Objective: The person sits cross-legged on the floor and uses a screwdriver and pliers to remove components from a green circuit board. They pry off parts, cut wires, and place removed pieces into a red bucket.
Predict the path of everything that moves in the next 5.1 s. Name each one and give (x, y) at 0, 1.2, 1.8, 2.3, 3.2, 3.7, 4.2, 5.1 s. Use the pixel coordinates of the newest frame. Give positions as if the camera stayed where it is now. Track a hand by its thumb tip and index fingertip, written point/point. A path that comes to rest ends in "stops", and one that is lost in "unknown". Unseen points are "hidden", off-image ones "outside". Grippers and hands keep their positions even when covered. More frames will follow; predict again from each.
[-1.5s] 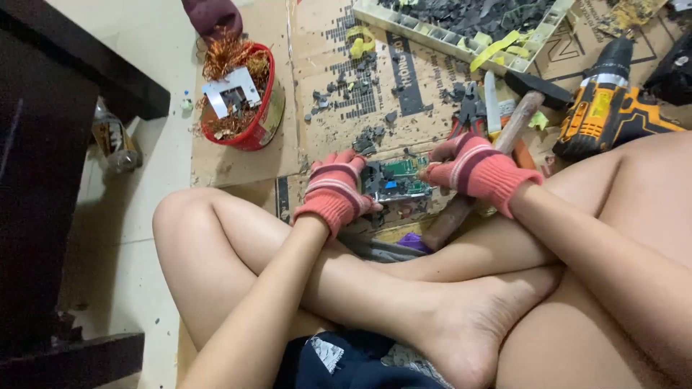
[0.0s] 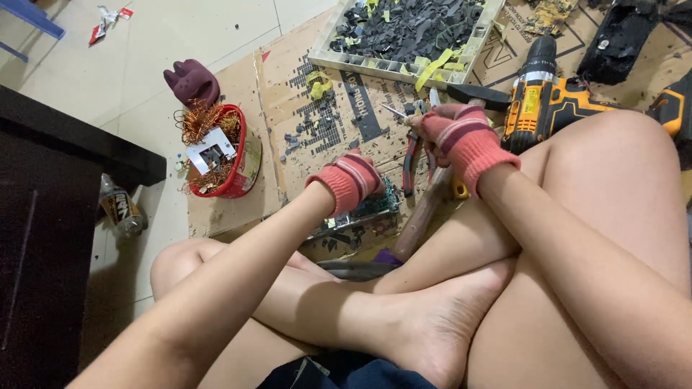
small screwdriver: (411, 121) (395, 184) (386, 194) (384, 192) (374, 214) hidden hidden (387, 211)
left hand: (367, 186)/(367, 190) (363, 228)/(346, 188) (375, 227)/(357, 195) (376, 219)/(357, 190) (378, 218)/(361, 185) (373, 216)/(353, 188) stops
right hand: (426, 119)/(425, 115) (390, 186)/(391, 177) (377, 199)/(387, 195) (378, 197)/(389, 188) (370, 222)/(384, 210) (350, 223)/(372, 211) (354, 237)/(374, 226) (387, 225)/(397, 212)

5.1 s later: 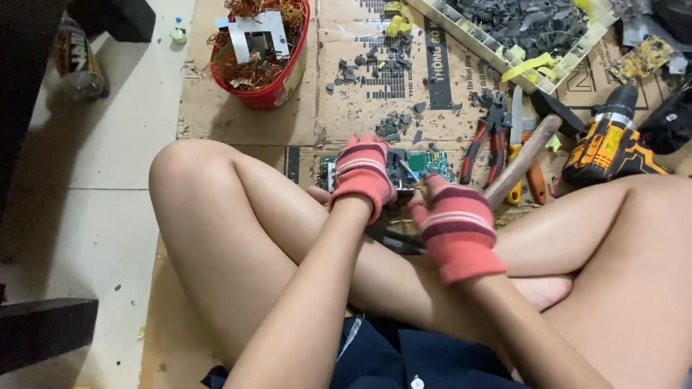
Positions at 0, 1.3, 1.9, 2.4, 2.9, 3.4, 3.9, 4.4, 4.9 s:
green circuit board: (387, 171) (395, 171) (417, 172) (402, 170) (397, 167) (396, 177) (402, 169) stops
small screwdriver: (419, 184) (414, 199) (423, 191) (429, 171) (435, 151) (437, 163) (462, 176) (462, 178) (465, 183)
dark plastic fragment: hidden hidden hidden hidden hidden hidden (397, 143) (395, 140) (354, 108)
left hand: (406, 181)/(385, 150) (412, 175)/(386, 146) (422, 181)/(396, 149) (420, 176)/(391, 148) (412, 172)/(383, 150) (400, 154)/(402, 150) (397, 144)/(395, 143) (400, 137)/(397, 136) (367, 114)/(357, 112)
right hand: (417, 199)/(425, 188) (399, 224)/(413, 220) (413, 190)/(424, 193) (435, 162)/(435, 167) (421, 165)/(430, 162) (434, 168)/(436, 165) (461, 185)/(465, 178) (460, 189)/(467, 180) (459, 194)/(466, 185)

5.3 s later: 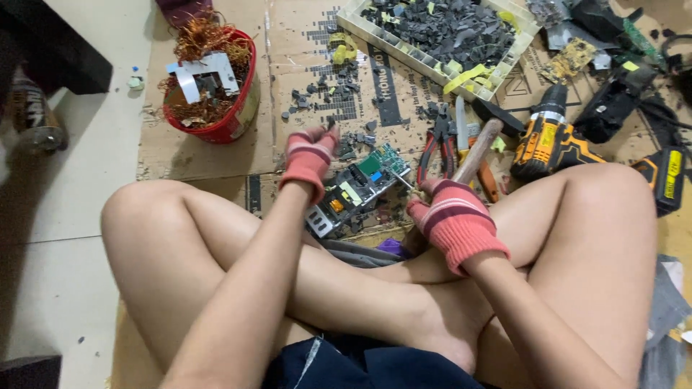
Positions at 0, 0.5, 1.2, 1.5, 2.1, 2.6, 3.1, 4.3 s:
small screwdriver: (415, 191) (409, 195) (404, 183) (396, 183) (381, 197) (387, 201) (393, 205) (393, 182)
left hand: (341, 129)/(329, 128) (379, 216)/(342, 173) (377, 211)/(345, 178) (377, 213)/(344, 179) (378, 213)/(348, 182) stops
right hand: (412, 203)/(417, 193) (416, 195)/(418, 192) (406, 191)/(404, 185) (401, 192)/(397, 186) (381, 208)/(400, 199) (382, 210)/(398, 202) (386, 216)/(399, 209) (394, 191)/(398, 193)

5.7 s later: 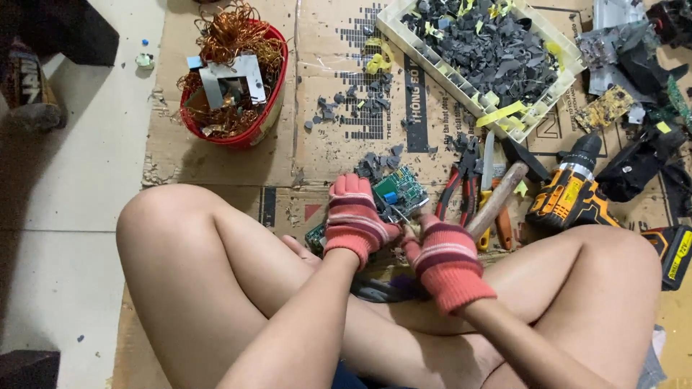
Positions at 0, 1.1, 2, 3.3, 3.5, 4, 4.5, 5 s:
green circuit board: (373, 207) (373, 206) (380, 201) (394, 211) (394, 211) (379, 200) stops
small screwdriver: (410, 225) (411, 218) (458, 204) (455, 205) (457, 203) (450, 202) (427, 219) (428, 209)
left hand: (396, 228)/(365, 187) (395, 225)/(362, 187) (400, 222)/(365, 183) (462, 72)/(435, 59) (471, 81)/(451, 69) (384, 231)/(349, 185) (380, 227)/(361, 180) (368, 174)/(357, 174)
right hand: (406, 238)/(419, 232) (413, 233)/(429, 221) (450, 219)/(461, 208) (455, 212)/(459, 204) (455, 209)/(459, 203) (447, 211)/(452, 205) (427, 232)/(429, 220) (426, 220)/(432, 216)

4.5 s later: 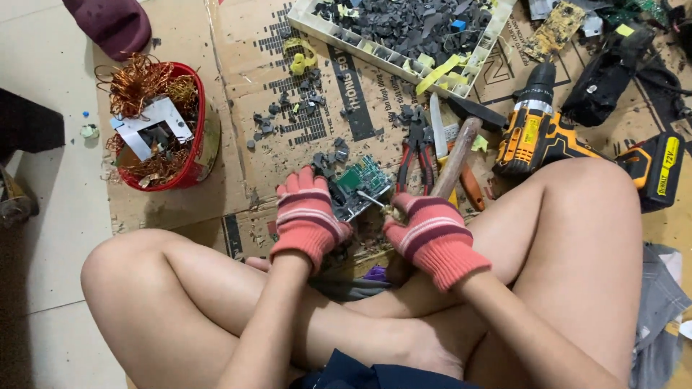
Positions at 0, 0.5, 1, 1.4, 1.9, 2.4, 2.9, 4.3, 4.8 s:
green circuit board: (338, 202) (336, 199) (324, 204) (317, 207) (321, 205) (319, 203) (325, 201) (325, 204) (327, 207)
small screwdriver: (387, 209) (383, 199) (378, 172) (379, 188) (377, 201) (375, 201) (380, 203) (384, 192) (380, 194)
left hand: (347, 225)/(319, 183) (324, 175)/(316, 177) (328, 183)/(320, 184) (321, 180)/(315, 183) (325, 182)/(316, 182) (325, 181)/(317, 183) (336, 184)/(318, 177) (336, 185)/(320, 184) (340, 189)/(322, 185)
right hand: (387, 223)/(393, 208) (381, 211)/(392, 205) (376, 181)/(380, 173) (380, 200)/(386, 192) (376, 207)/(388, 204) (378, 216)/(389, 209) (384, 197)/(393, 207) (389, 205)/(389, 194) (382, 212)/(387, 202)

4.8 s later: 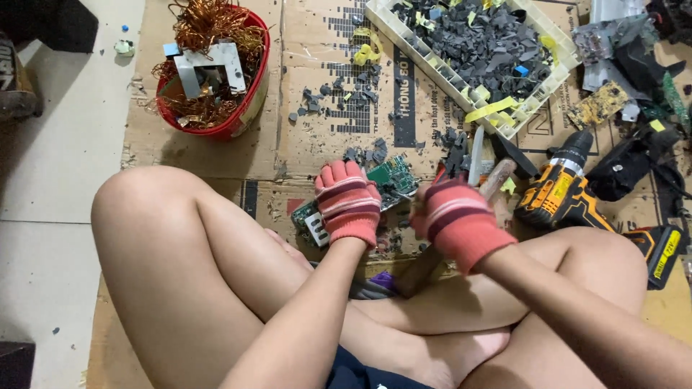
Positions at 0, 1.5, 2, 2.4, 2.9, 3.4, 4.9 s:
small screwdriver: (416, 202) (409, 203) (402, 209) (407, 209) stops
left hand: (370, 186)/(356, 177) (370, 183)/(354, 172) (370, 179)/(355, 173) (367, 172)/(357, 174) (392, 183)/(383, 176) (395, 185)/(387, 180) (389, 185)/(388, 176)
right hand: (416, 220)/(420, 211) (407, 213)/(418, 217) (397, 227)/(414, 224) (403, 216)/(415, 223) (406, 212)/(415, 211) (407, 215)/(415, 211) (406, 221)/(417, 212)

